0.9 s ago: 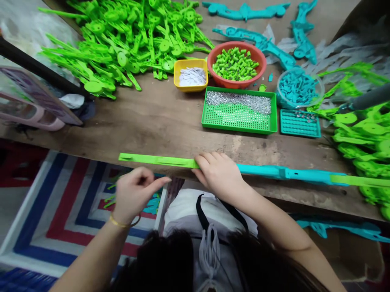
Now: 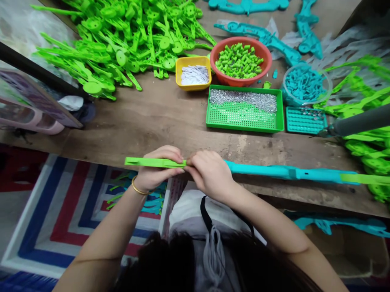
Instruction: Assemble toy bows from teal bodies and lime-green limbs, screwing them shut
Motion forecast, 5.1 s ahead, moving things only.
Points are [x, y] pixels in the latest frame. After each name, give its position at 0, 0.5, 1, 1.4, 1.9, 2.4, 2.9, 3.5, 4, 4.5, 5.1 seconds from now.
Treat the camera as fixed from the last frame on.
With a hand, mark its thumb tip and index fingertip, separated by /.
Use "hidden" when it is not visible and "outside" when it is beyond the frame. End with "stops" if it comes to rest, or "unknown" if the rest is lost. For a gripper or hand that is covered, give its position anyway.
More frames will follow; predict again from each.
teal toy bow with lime-green limbs: [294, 173] [293, 175] [292, 173] [288, 172] [278, 180] [247, 179] [241, 191] [244, 188] [245, 180] [252, 171] [246, 166]
left hand: [185, 170]/[182, 164] [183, 174]/[182, 164] [180, 177]/[178, 161] [177, 173]/[175, 168] [195, 181]/[191, 176] [186, 185]/[185, 187] [229, 200]/[239, 187] [232, 199]/[244, 185] [230, 185]/[229, 172] [230, 174]/[229, 162] [244, 173]/[240, 147]
right hand: [185, 167]/[188, 167] [186, 168]/[187, 167] [183, 170]/[186, 169] [179, 171]/[181, 168] [288, 191]/[296, 167] [268, 190]/[262, 178] [261, 203]/[253, 198] [265, 203]/[258, 194] [261, 189]/[258, 176] [263, 180]/[260, 170] [275, 180]/[277, 168]

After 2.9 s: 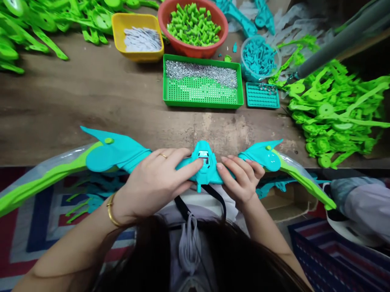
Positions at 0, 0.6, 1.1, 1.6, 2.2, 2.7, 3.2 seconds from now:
teal toy bow with lime-green limbs: [204, 165] [206, 162] [208, 155] [213, 145] [204, 138] outside [33, 155]
left hand: [191, 176]/[200, 161] [196, 175]/[206, 159] [192, 161]/[192, 149] [192, 151]/[192, 140] [204, 146]/[198, 120] outside [15, 154]/[4, 147]
right hand: [222, 173]/[215, 169] [226, 172]/[219, 165] [224, 161]/[219, 149] [224, 152]/[221, 142] [232, 148]/[228, 132] [160, 8]/[158, 4] [137, 44]/[142, 47]

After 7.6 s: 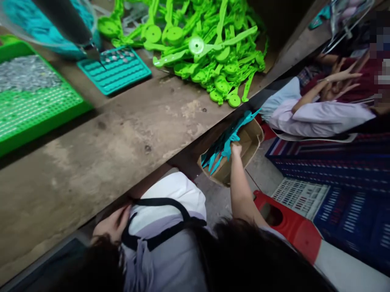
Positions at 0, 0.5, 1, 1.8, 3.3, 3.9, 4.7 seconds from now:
teal bow body half: hidden [234, 137] [236, 146] [254, 153] [222, 134] [234, 136] [236, 140]

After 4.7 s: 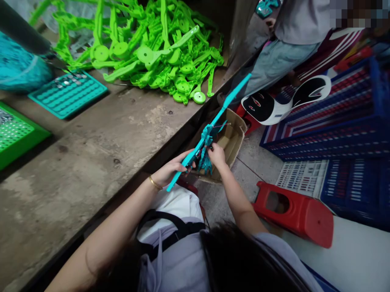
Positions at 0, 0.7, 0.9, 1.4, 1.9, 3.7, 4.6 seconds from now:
teal bow body half: [207, 134] [201, 127] [213, 127] [200, 136] [190, 135] stops
teal bow body half: hidden hidden hidden hidden hidden [207, 144] [229, 151]
left hand: [186, 169]/[196, 151] [180, 159]/[193, 150] [189, 157]/[201, 145] [180, 174]/[183, 152] [174, 175]/[173, 152] [160, 180]/[172, 159] [159, 176]/[173, 158]
right hand: [205, 147]/[206, 149] [203, 156]/[205, 158] [207, 156]/[208, 156] [200, 160]/[201, 154] [193, 148]/[192, 146] [187, 149]/[192, 136] [241, 142]/[250, 134]

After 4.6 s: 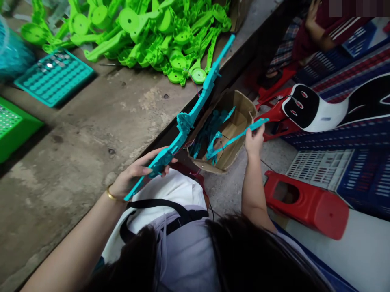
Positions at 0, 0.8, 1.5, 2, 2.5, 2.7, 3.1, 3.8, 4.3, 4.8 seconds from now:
teal bow body half: [185, 122] [184, 135] [180, 138] [183, 139] [202, 137] [198, 134] [198, 139] [181, 153] [149, 147] [158, 145]
teal bow body half: [235, 140] [216, 142] [219, 138] hidden hidden hidden hidden hidden hidden hidden
thin red and blue wires: hidden hidden hidden hidden hidden hidden hidden hidden [171, 156] [195, 146]
left hand: [152, 168]/[170, 148] [161, 180]/[173, 157] [152, 183]/[166, 160] [157, 183]/[168, 160] [179, 171]/[183, 152] [177, 169]/[181, 151] [173, 173]/[177, 154] [151, 192]/[160, 170] [114, 218]/[132, 178] [128, 222]/[143, 179]
right hand: [249, 129]/[261, 120] [220, 116]/[220, 117] [241, 125]/[242, 125] unknown

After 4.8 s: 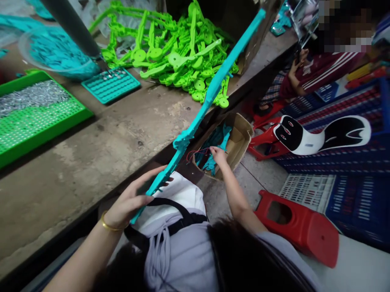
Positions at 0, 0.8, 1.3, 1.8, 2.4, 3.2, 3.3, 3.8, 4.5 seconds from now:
teal bow body half: [182, 142] [172, 145] [142, 160] [52, 232] outside outside outside outside outside
thin red and blue wires: [200, 154] [209, 154] [191, 161] hidden [123, 135] [25, 125] stops
left hand: [152, 199]/[164, 169] [155, 200]/[161, 169] [141, 224]/[149, 190] [57, 283]/[78, 268] outside/[17, 132] [50, 135]/[59, 134] [50, 134]/[59, 133] [51, 134]/[58, 133] [45, 134]/[54, 134]
right hand: [212, 145]/[211, 145] [221, 140]/[217, 141] [212, 164]/[194, 144] unknown

